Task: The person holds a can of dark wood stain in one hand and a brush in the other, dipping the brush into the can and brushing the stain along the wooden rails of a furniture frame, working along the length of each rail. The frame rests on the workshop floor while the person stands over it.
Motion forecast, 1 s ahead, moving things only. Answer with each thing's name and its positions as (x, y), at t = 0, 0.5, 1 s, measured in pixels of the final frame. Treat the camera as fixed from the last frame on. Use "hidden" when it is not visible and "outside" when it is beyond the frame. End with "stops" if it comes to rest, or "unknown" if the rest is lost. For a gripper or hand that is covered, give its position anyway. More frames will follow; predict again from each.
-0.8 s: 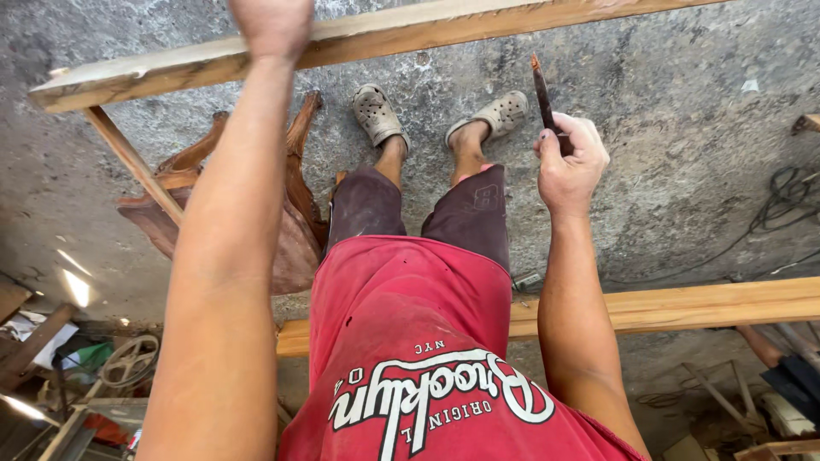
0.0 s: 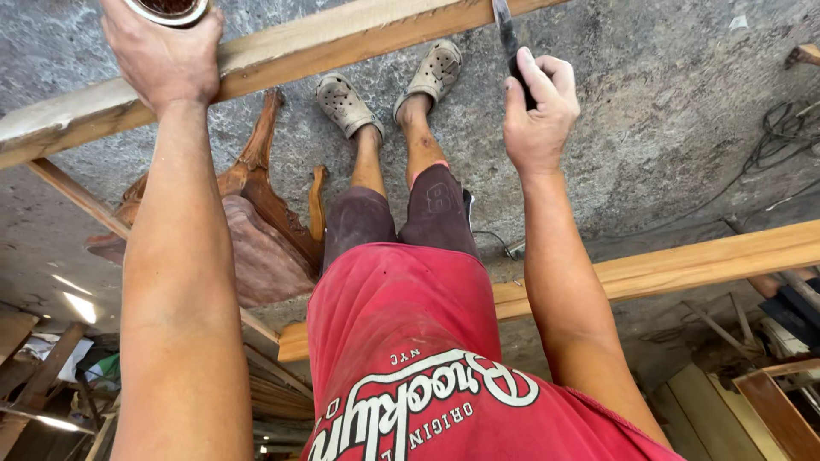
small can of dark wood stain: (167, 9) (174, 18) (183, 18)

